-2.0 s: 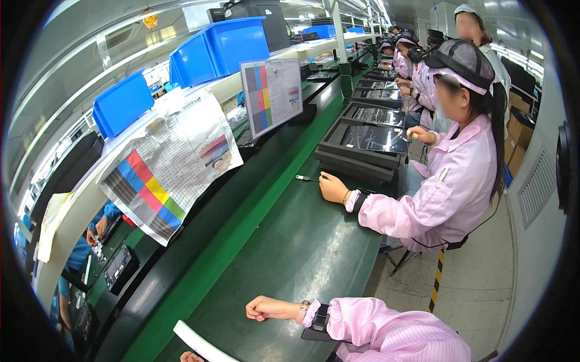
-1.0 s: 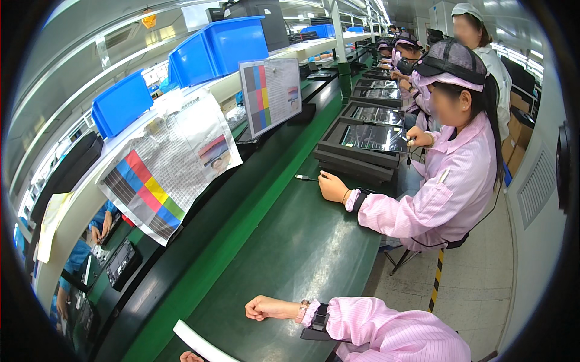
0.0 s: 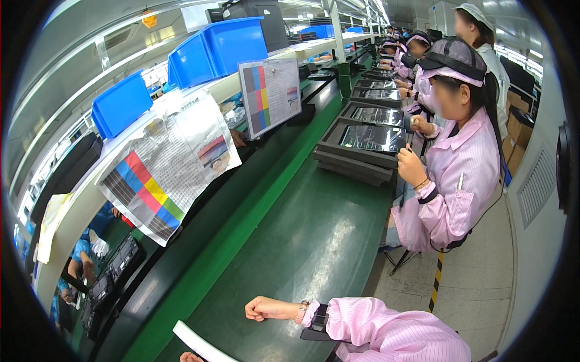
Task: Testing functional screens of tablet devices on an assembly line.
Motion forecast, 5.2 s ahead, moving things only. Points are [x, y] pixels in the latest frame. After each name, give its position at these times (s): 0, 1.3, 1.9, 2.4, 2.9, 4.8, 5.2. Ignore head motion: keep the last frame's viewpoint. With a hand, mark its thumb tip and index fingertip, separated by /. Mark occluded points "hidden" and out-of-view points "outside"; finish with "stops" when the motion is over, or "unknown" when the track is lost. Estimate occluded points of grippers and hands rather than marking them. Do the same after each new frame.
right hand: [255, 318]/[260, 318] [255, 319]/[260, 318] [255, 319]/[260, 318] [255, 319]/[260, 318] [255, 319]/[260, 318] [255, 319]/[260, 318] [267, 334]/[267, 336]

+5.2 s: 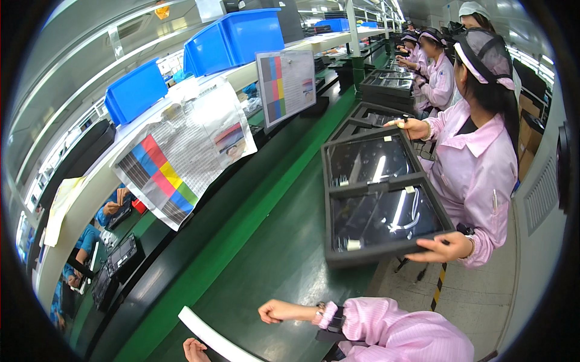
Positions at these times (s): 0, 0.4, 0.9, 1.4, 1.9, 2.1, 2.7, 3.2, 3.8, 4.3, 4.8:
black foam tray with two tablets: [376, 186] [376, 186] [336, 224] [321, 222] [287, 288] [273, 323] [259, 340] stops
left hand: [193, 347]/[194, 342] [193, 347]/[196, 344] [192, 345]/[195, 343] [194, 344]/[198, 342] [219, 348]/[212, 341] outside/[207, 353] outside outside outside outside outside
right hand: [272, 323]/[272, 325] outside [356, 306]/[345, 292] [326, 295]/[324, 291] [278, 356]/[267, 351] outside [284, 322]/[292, 316] [290, 316]/[296, 311] outside outside [264, 345]/[265, 333]

